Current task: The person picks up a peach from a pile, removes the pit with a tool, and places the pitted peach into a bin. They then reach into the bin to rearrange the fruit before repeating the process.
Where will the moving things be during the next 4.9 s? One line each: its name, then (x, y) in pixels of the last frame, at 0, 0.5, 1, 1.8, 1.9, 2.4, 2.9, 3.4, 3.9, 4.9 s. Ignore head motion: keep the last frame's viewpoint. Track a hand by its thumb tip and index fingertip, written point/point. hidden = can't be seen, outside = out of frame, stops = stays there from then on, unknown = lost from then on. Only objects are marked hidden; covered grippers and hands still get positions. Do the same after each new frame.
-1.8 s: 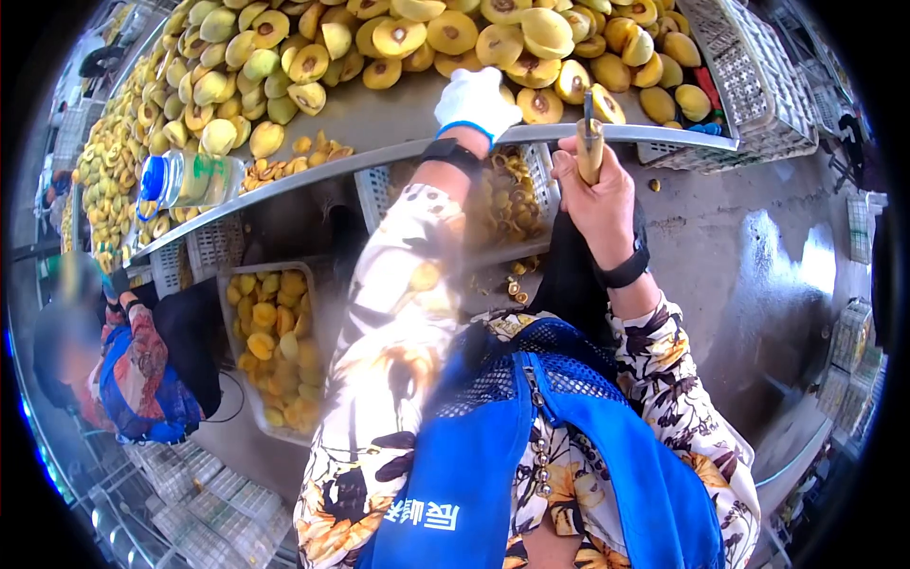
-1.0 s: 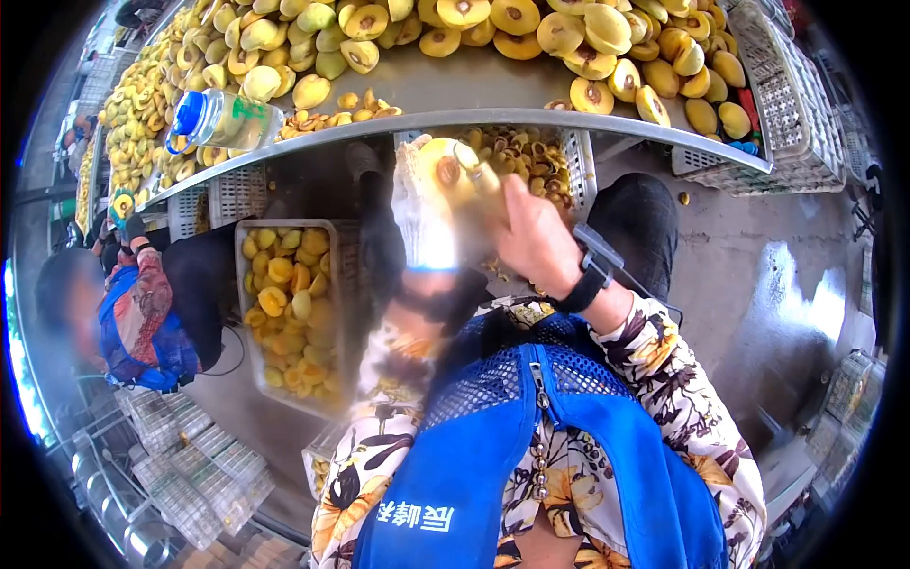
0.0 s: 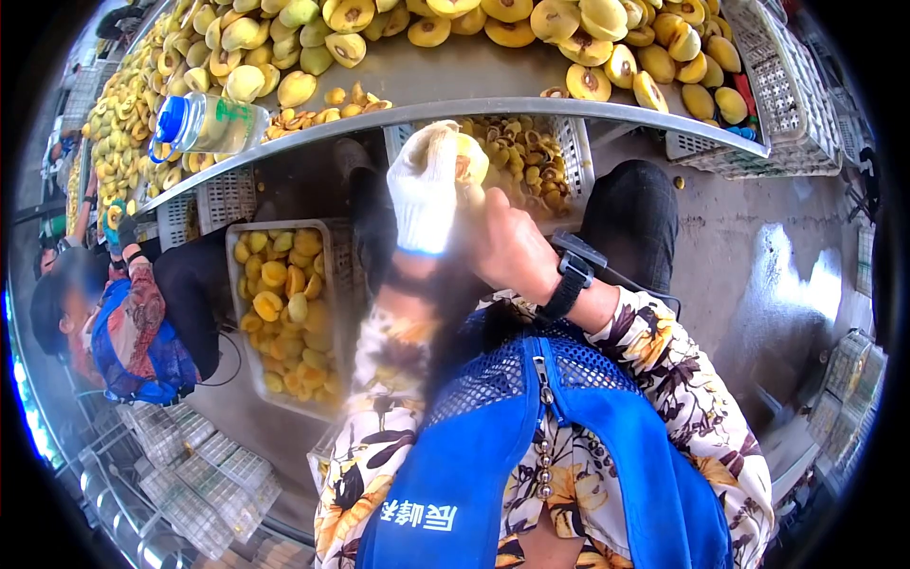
wooden-handled pitting tool: (475, 202) (463, 208) (440, 204) (511, 184) (517, 173) (478, 134) (456, 188) (457, 213) (457, 142) (402, 243)
yellow peach half: (466, 162) (456, 168) (431, 164) hidden hidden hidden hidden hidden hidden hidden
yellow peach half: hidden hidden hidden hidden (438, 33) (433, 156) (433, 165) (445, 173) hidden hidden
left hand: (448, 135)/(447, 124) (425, 139)/(440, 142) (387, 135)/(423, 142) (451, 31)/(436, 26) (446, 36)/(435, 29) (377, 142)/(426, 123) (382, 152)/(420, 141) (411, 145)/(439, 149) (282, 246)/(272, 240) (221, 160)/(263, 131)
right hand: (477, 234)/(486, 218) (462, 244)/(455, 220) (444, 241)/(444, 237) (498, 211)/(508, 201) (503, 193)/(512, 184) (459, 168)/(458, 155) (473, 230)/(477, 210) (454, 250)/(452, 247) (454, 165)/(441, 171) (373, 298)/(373, 252)

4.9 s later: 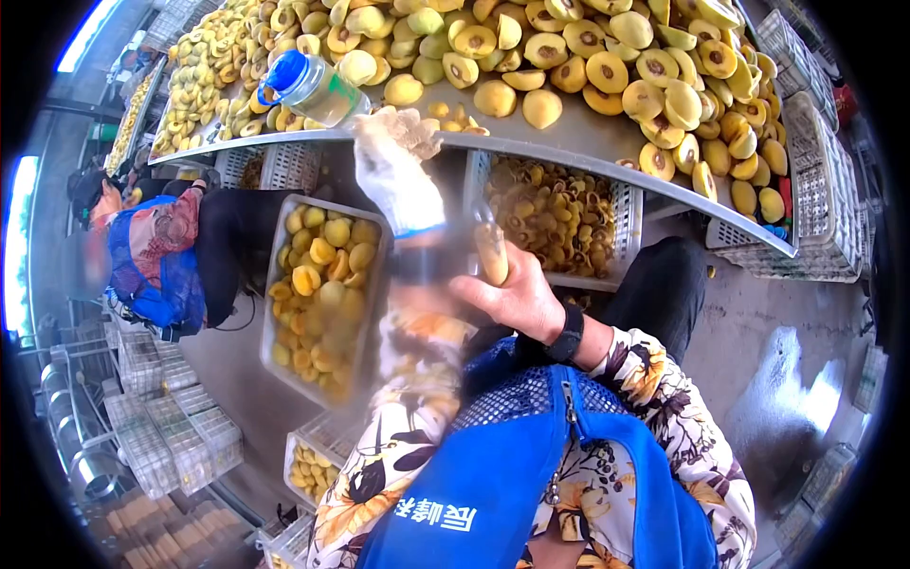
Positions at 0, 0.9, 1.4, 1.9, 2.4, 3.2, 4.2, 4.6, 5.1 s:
wooden-handled pitting tool: (491, 249) (530, 177) (538, 208) (534, 224) (525, 246) (533, 214) (531, 194) (530, 212) (536, 211)
yellow peach half: (402, 90) (441, 113) (522, 177) (532, 193) (527, 204) hidden hidden hidden hidden
yellow peach half: (495, 98) (495, 98) (495, 98) (495, 98) (495, 98) (495, 98) (510, 167) (519, 184) (530, 180)
left hand: (357, 121)/(394, 114) (402, 85)/(449, 92) (496, 176)/(502, 157) (510, 162)/(529, 163) (506, 174)/(520, 174) (329, 226)/(298, 226) (475, 153)/(500, 147) (504, 152)/(513, 151) (511, 150)/(524, 148)
right hand: (454, 286)/(460, 250) (523, 199)/(543, 187) (532, 231)/(551, 230) (537, 257)/(546, 246) (515, 273)/(508, 259) (525, 231)/(534, 238) (540, 223)/(551, 215) (542, 246)/(552, 234) (543, 243)/(550, 236)

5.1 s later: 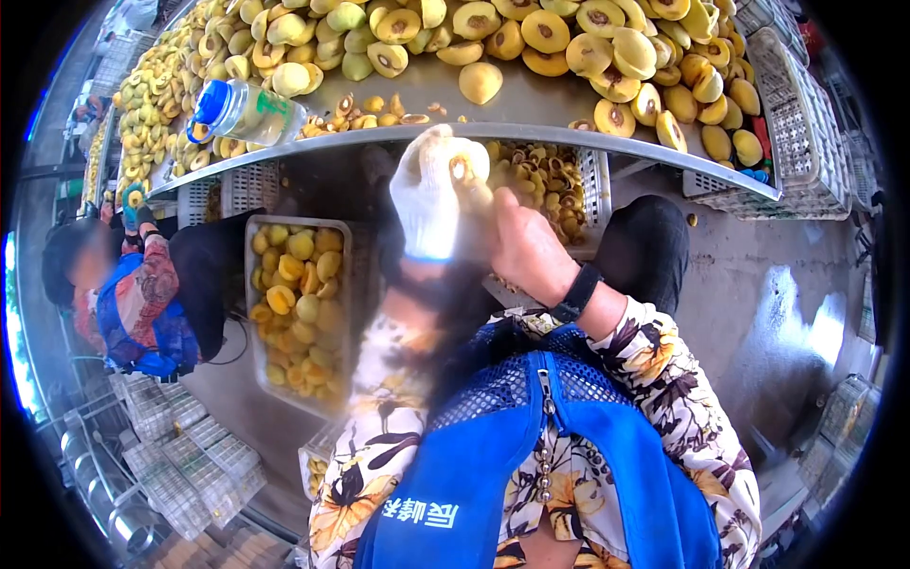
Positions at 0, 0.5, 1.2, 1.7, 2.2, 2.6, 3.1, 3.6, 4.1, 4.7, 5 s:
wooden-handled pitting tool: (481, 198) (474, 203) (472, 204) (522, 197) (499, 169) (491, 179) (477, 198) (489, 182) (498, 184) (561, 129) (555, 152)
yellow peach half: (466, 166) (472, 165) (287, 274) hidden hidden hidden hidden hidden hidden hidden hidden
yellow peach half: (481, 83) (481, 83) (481, 83) (464, 104) (442, 135) (471, 152) (470, 160) (379, 193) hidden hidden hidden
yellow peach half: (459, 53) (459, 53) (459, 53) (459, 53) (459, 53) (459, 53) (459, 53) (459, 53) (459, 53) (517, 102) (515, 188)
left hand: (436, 140)/(454, 133) (460, 140)/(469, 141) (253, 267)/(273, 259) (516, 88)/(493, 67) (395, 115)/(432, 106) (454, 140)/(456, 126) (443, 142)/(452, 133) (365, 179)/(389, 178) (363, 115)/(345, 109) (543, 124)/(529, 88) (491, 145)/(536, 162)
right hand: (495, 230)/(500, 222) (482, 234)/(484, 209) (473, 244)/(478, 244) (511, 217)/(519, 214) (508, 197)/(515, 178) (503, 221)/(508, 201) (482, 228)/(481, 204) (489, 217)/(480, 213) (492, 219)/(495, 210) (547, 132)/(542, 131) (540, 187)/(517, 158)

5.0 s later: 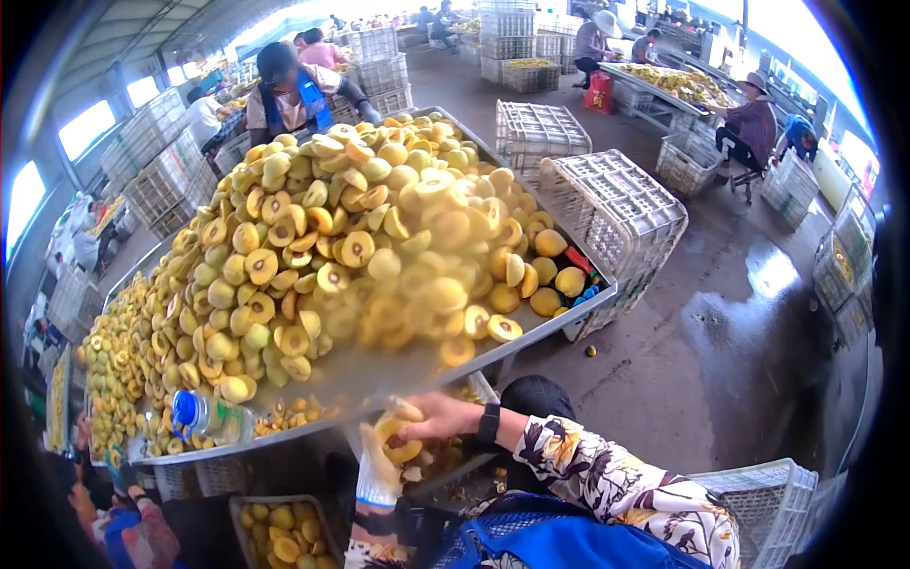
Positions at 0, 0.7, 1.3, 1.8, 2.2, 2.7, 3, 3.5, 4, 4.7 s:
wooden-handled pitting tool: (404, 410) (393, 426) (401, 445) (401, 456) (403, 472) (368, 487) (399, 443) (410, 423) (360, 395) (376, 426)
yellow peach half: (397, 438) (385, 438) (380, 440) (383, 439) (386, 445) (325, 485) hidden hidden hidden hidden
yellow peach half: (296, 367) (296, 367) (296, 367) (296, 367) (296, 367) (296, 367) (296, 367) (315, 382) (342, 401) (366, 443)
left hand: (365, 423)/(403, 417) (378, 441)/(389, 427) (357, 440)/(374, 426) (368, 436)/(374, 425) (360, 433)/(371, 429) (300, 479)/(322, 480) (261, 538)/(254, 544) (311, 367)/(283, 336) (323, 387)/(334, 388) (353, 438)/(356, 425)
right hand: (401, 435)/(387, 422) (400, 440)/(409, 434) (416, 465)/(420, 451) (415, 472)/(417, 468) (403, 488)/(400, 483) (383, 504)/(381, 501) (397, 458)/(406, 456) (405, 438)/(418, 430) (358, 416)/(360, 385) (377, 446)/(375, 433)

